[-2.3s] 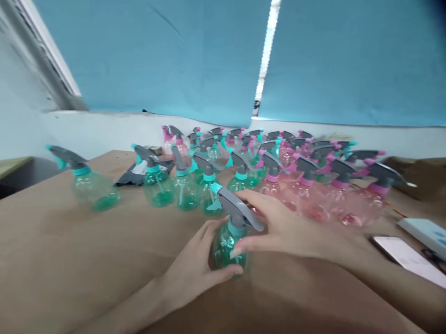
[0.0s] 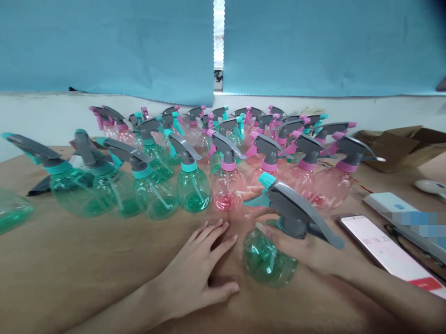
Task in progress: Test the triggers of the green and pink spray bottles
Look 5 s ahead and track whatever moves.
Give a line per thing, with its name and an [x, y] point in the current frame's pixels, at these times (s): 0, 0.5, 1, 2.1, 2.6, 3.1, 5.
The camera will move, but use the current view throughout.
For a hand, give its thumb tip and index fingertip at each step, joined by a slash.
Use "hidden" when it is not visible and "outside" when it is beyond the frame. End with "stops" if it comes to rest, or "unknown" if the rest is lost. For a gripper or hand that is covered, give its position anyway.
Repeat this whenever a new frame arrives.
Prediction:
right hand: [260, 227]/[253, 225] [261, 227]/[258, 230] [263, 226]/[262, 228] [265, 227]/[262, 226] [270, 230]/[265, 230] [265, 231]/[255, 225] [260, 231]/[245, 212]

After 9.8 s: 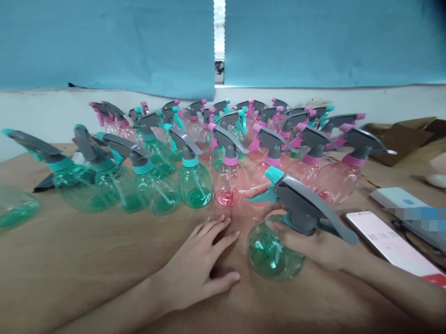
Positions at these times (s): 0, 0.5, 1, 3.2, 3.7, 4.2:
green spray bottle with grey trigger head: hidden [286, 239] hidden [288, 241] [285, 242] [233, 268]
left hand: [236, 279]/[240, 235] [235, 279]/[240, 236] [235, 278]/[241, 236] [235, 270]/[241, 236] [235, 269]/[240, 235] [227, 320]/[220, 242]

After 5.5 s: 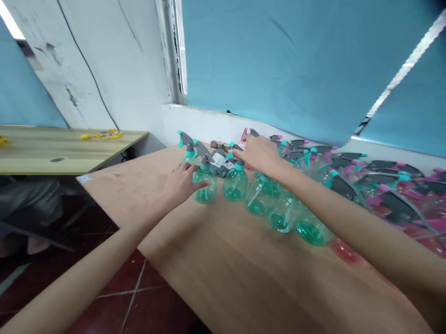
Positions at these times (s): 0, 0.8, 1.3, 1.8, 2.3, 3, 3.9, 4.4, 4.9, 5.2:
green spray bottle with grey trigger head: [204, 179] [212, 168] stops
green spray bottle with grey trigger head: [236, 178] [233, 189] [304, 265] outside outside outside outside outside outside outside
left hand: [209, 182]/[200, 171] [215, 183]/[209, 171] [323, 306]/[308, 242] outside outside/[429, 303] outside/[385, 293] unknown
right hand: [232, 151]/[244, 144] [230, 162]/[235, 161] [330, 246]/[348, 259] outside outside outside outside outside outside outside

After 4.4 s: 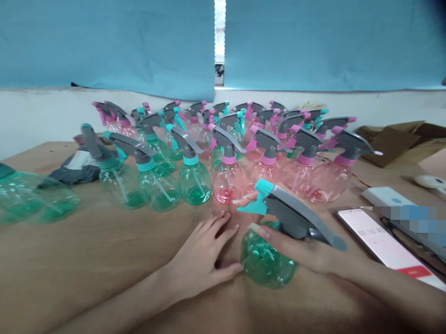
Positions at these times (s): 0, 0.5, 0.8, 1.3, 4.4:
right hand: [258, 227]/[267, 236] [261, 221]/[264, 230] [256, 222]/[258, 228] [253, 214]/[249, 210] [263, 220]/[253, 221]

